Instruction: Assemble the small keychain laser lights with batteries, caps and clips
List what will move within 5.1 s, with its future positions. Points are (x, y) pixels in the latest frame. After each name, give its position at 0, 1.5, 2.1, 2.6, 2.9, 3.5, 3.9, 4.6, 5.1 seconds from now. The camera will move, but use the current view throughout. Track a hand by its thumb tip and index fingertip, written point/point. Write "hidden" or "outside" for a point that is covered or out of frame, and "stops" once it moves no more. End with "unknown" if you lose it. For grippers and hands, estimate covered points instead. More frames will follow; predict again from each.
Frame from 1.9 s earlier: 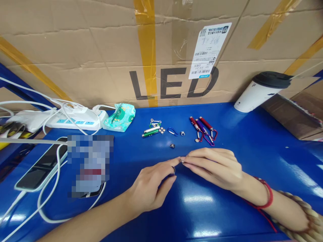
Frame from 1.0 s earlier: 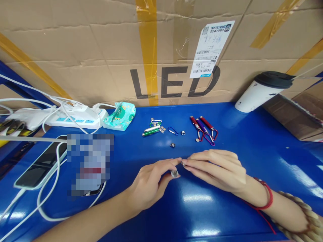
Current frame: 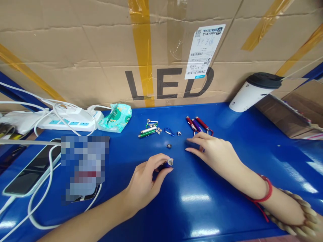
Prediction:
blue laser light body: (167, 164) (167, 162) (166, 166) (168, 165) (165, 161) (167, 160) (171, 167) (173, 173) (172, 169)
silver end cap: (169, 146) (169, 146) (170, 151) (175, 159) (172, 155) (176, 158) (178, 167) (178, 172) (177, 168)
left hand: (169, 166)/(170, 158) (169, 165)/(169, 162) (171, 169)/(171, 162) (170, 166)/(173, 161) (166, 162)/(171, 156) (166, 162)/(173, 157) (170, 168)/(177, 168) (172, 173)/(177, 173) (170, 169)/(176, 170)
right hand: (188, 147)/(188, 142) (179, 157)/(170, 144) (175, 154)/(169, 150) (177, 157)/(174, 156) (176, 156)/(171, 153) (177, 156)/(176, 157) (176, 167)/(180, 166) (176, 172)/(179, 174) (176, 170)/(181, 172)

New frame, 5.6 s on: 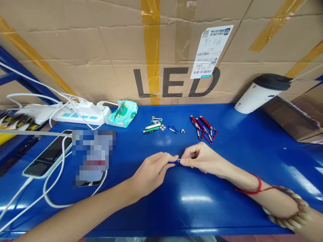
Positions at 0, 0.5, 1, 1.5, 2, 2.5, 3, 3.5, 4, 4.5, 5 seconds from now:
blue laser light body: (175, 161) (172, 156) (166, 150) (158, 146) (161, 148) (160, 152) (163, 154) (165, 157) (170, 160) (172, 157) (167, 153)
silver end cap: (179, 161) (179, 156) (172, 147) (163, 141) (165, 144) (163, 150) (166, 153) (167, 155) (180, 157) (178, 155) (174, 150)
blue carabiner clip: (173, 129) (173, 129) (173, 129) (171, 133) (172, 149) (172, 158) (173, 161) (175, 159) (181, 149) (179, 150) (177, 148)
left hand: (173, 162)/(179, 161) (172, 158)/(180, 155) (168, 152)/(173, 143) (167, 149)/(165, 147) (169, 152)/(166, 153) (167, 152)/(163, 160) (170, 154)/(165, 163) (173, 157)/(167, 163) (176, 162)/(170, 157) (172, 157)/(174, 157) (167, 154)/(169, 153)
right hand: (177, 163)/(182, 165) (175, 158)/(178, 160) (176, 154)/(175, 144) (176, 148)/(171, 140) (178, 152)/(177, 153) (177, 161)/(172, 157) (174, 166)/(170, 159) (176, 160)/(175, 163) (184, 152)/(179, 148) (183, 155)/(177, 150) (180, 153)/(176, 151)

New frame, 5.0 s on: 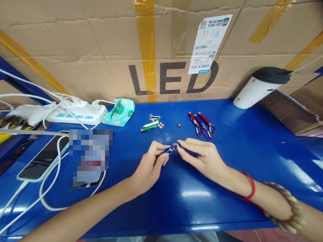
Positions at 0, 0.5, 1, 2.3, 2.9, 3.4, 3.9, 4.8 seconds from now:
blue laser light body: (166, 152) (166, 157) (185, 126) (191, 120) stops
silver end cap: (172, 148) (177, 153) hidden hidden hidden hidden hidden hidden
blue carabiner clip: (176, 146) (183, 154) hidden hidden (200, 130) stops
green laser light body: (149, 128) (149, 128) (149, 128) (157, 136) (162, 150) (167, 162) (164, 159) (159, 160)
silver button battery: hidden hidden hidden hidden hidden (160, 126) (158, 127) (165, 139)
left hand: (165, 153)/(167, 151) (172, 157)/(172, 151) (163, 153)/(164, 142) (152, 142)/(159, 137) (155, 150)/(160, 148) (172, 162)/(174, 163) (173, 164)/(172, 165) (163, 154)/(166, 160)
right hand: (179, 151)/(174, 150) (175, 158)/(165, 146) (192, 131)/(187, 126) (187, 132)/(183, 131) (179, 144)/(172, 141) (168, 141)/(163, 126) (165, 140)/(160, 127) (167, 141)/(166, 140)

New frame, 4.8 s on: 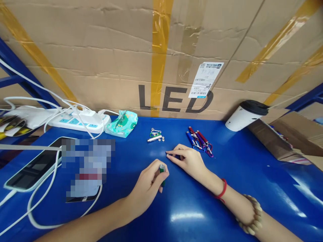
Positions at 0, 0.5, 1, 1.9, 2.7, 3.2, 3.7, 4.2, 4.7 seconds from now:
green laser light body: (162, 175) (161, 169) (165, 167) (166, 172) (167, 179) (163, 173) (162, 167) (161, 168) (161, 175)
silver button battery: (167, 154) (171, 159) (175, 154) (169, 171) hidden hidden hidden hidden hidden
silver button battery: hidden hidden hidden (163, 142) (162, 138) (168, 149) (170, 151) (165, 164) (164, 172)
left hand: (166, 169)/(168, 176) (164, 168)/(166, 176) (164, 169)/(171, 174) (166, 171)/(166, 183) (171, 182)/(173, 183) (168, 176)/(169, 179) (166, 166)/(168, 172) (165, 166)/(166, 178) (165, 171)/(168, 182)
right hand: (168, 155)/(166, 154) (170, 160)/(170, 159) (175, 157)/(174, 156) (172, 174)/(169, 173) (166, 151)/(162, 139) (171, 151)/(167, 147) (171, 152)/(169, 152) (169, 164)/(164, 162) (167, 172)/(165, 170)

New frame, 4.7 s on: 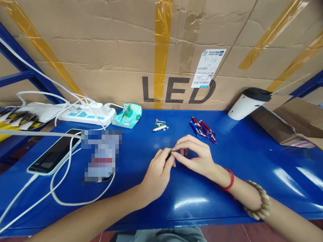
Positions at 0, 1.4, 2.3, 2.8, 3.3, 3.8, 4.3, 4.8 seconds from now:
green laser light body: (169, 155) (176, 165) (176, 162) (170, 153) (170, 151) (169, 151) (170, 155) (170, 156)
silver button battery: (168, 128) (166, 130) (167, 145) (176, 139) (173, 149) (171, 150) hidden hidden
left hand: (172, 154)/(175, 164) (180, 164)/(182, 171) (180, 162)/(184, 168) (173, 153)/(177, 158) (172, 150)/(176, 158) (171, 151)/(175, 159) (174, 154)/(179, 159) (174, 155)/(179, 161)
right hand: (174, 153)/(172, 151) (168, 142)/(163, 133) (168, 145)/(169, 144) (178, 140)/(175, 139) (176, 149)/(174, 147) (177, 153)/(172, 150) (176, 135)/(172, 130) (170, 131)/(164, 125)

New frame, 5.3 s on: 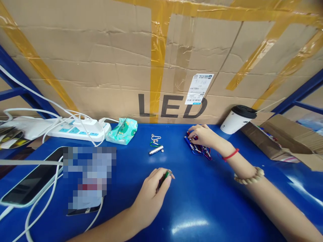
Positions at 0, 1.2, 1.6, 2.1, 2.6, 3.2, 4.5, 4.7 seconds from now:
green laser light body: (165, 177) (166, 182) (160, 171) (160, 171) (160, 168) (164, 171) (159, 167) (157, 166)
silver end cap: hidden (168, 146) (174, 151) (171, 157) (165, 163) (170, 169) (165, 163) (165, 163)
left hand: (169, 175)/(174, 182) (170, 178)/(175, 185) (163, 171)/(169, 173) (164, 170)/(170, 171) (163, 169)/(169, 166) (165, 172)/(172, 170) (160, 169)/(167, 163) (159, 166)/(165, 161)
right hand: (191, 140)/(190, 141) (168, 148)/(166, 147) (175, 151)/(172, 152) (170, 158)/(169, 157) (166, 165)/(167, 165) (170, 172)/(171, 170) (166, 167)/(170, 167) (167, 164)/(168, 159)

